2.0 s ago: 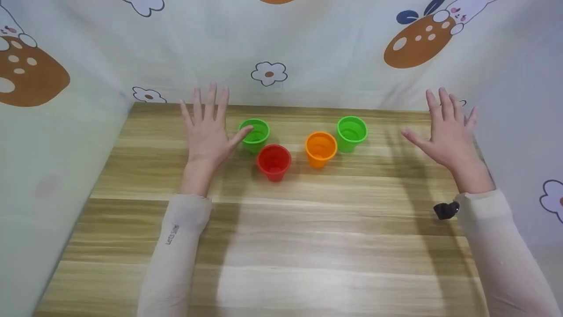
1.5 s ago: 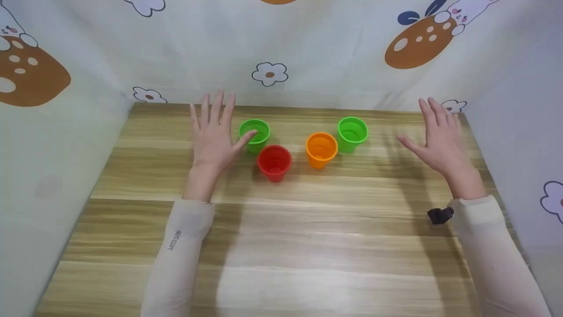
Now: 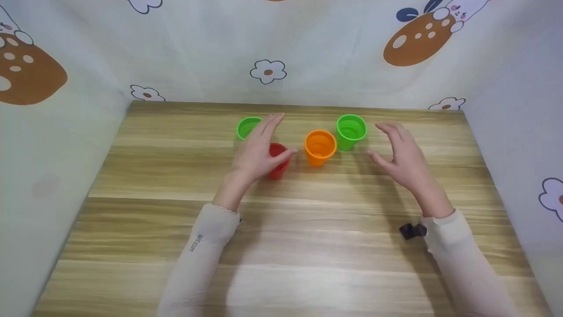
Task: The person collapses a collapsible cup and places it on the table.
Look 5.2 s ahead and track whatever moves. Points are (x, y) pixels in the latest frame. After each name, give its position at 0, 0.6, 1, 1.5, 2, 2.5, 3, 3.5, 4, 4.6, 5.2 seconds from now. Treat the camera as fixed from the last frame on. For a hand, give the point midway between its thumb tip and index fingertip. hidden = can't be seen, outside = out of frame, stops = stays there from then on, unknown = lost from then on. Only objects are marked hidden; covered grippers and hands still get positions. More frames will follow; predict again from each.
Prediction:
orange collapsible silicone cup: (320, 147) (320, 147) (320, 147) (320, 147) (320, 148) (322, 148) (325, 144) (328, 140) (327, 145) (325, 151) (325, 160)
left hand: (287, 135) (298, 140) (305, 141) (308, 145) (305, 145) (308, 147) (312, 143) (316, 139) (315, 141) (312, 146) (310, 149)
right hand: (369, 141) (353, 145) (344, 150) (337, 155) (330, 157) (329, 155) (333, 150) (337, 145) (337, 146) (336, 148) (332, 152)

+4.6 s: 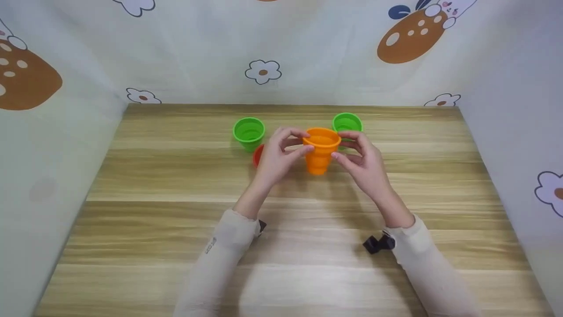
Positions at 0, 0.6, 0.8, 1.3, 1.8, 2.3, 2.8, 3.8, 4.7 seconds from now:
orange collapsible silicone cup: (320, 150) (320, 159) (322, 160) (322, 161) (320, 164) (320, 169) (322, 169) (316, 160) (316, 161)
left hand: (308, 145) (306, 148) (308, 149) (311, 151) (312, 155) (311, 157) (313, 159) (304, 152) (303, 151)
right hand: (332, 146) (328, 151) (329, 151) (332, 151) (330, 154) (326, 158) stops

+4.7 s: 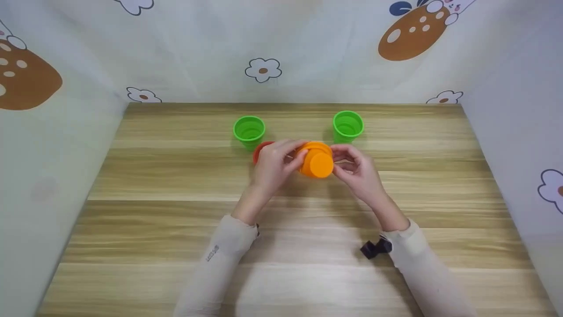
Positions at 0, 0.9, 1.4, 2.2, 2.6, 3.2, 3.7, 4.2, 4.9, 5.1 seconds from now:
left hand: (304, 149) (309, 157) (311, 159) (311, 159) (310, 157) (306, 155) (303, 152) (303, 151) (305, 153) (307, 156)

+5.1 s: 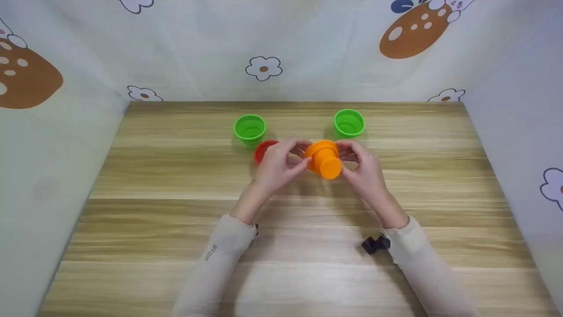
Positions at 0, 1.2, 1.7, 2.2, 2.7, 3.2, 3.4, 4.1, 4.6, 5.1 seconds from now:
orange collapsible silicone cup: (324, 158) (322, 159) (322, 159) (321, 160) (322, 168) (321, 165) (319, 161) (322, 160) (323, 163) (318, 171)

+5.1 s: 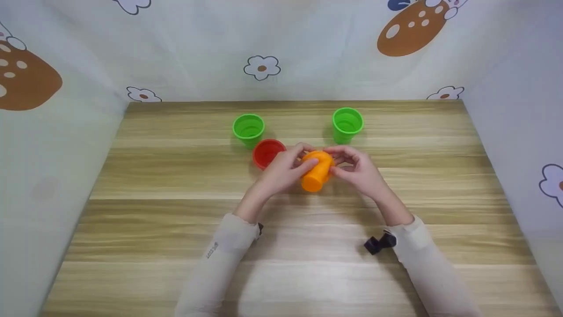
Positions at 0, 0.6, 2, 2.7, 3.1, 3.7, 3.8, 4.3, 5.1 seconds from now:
orange collapsible silicone cup: (317, 170) (315, 175) (316, 173) (318, 171) (319, 168) (319, 161) stops
left hand: (316, 160) (311, 168) (312, 165) (311, 162) (309, 160) (307, 153) (307, 152) (307, 150) (312, 156)
right hand: (323, 162) (317, 166) (320, 164) (321, 162) (323, 159) (325, 151) (325, 150) (325, 150) (323, 154)

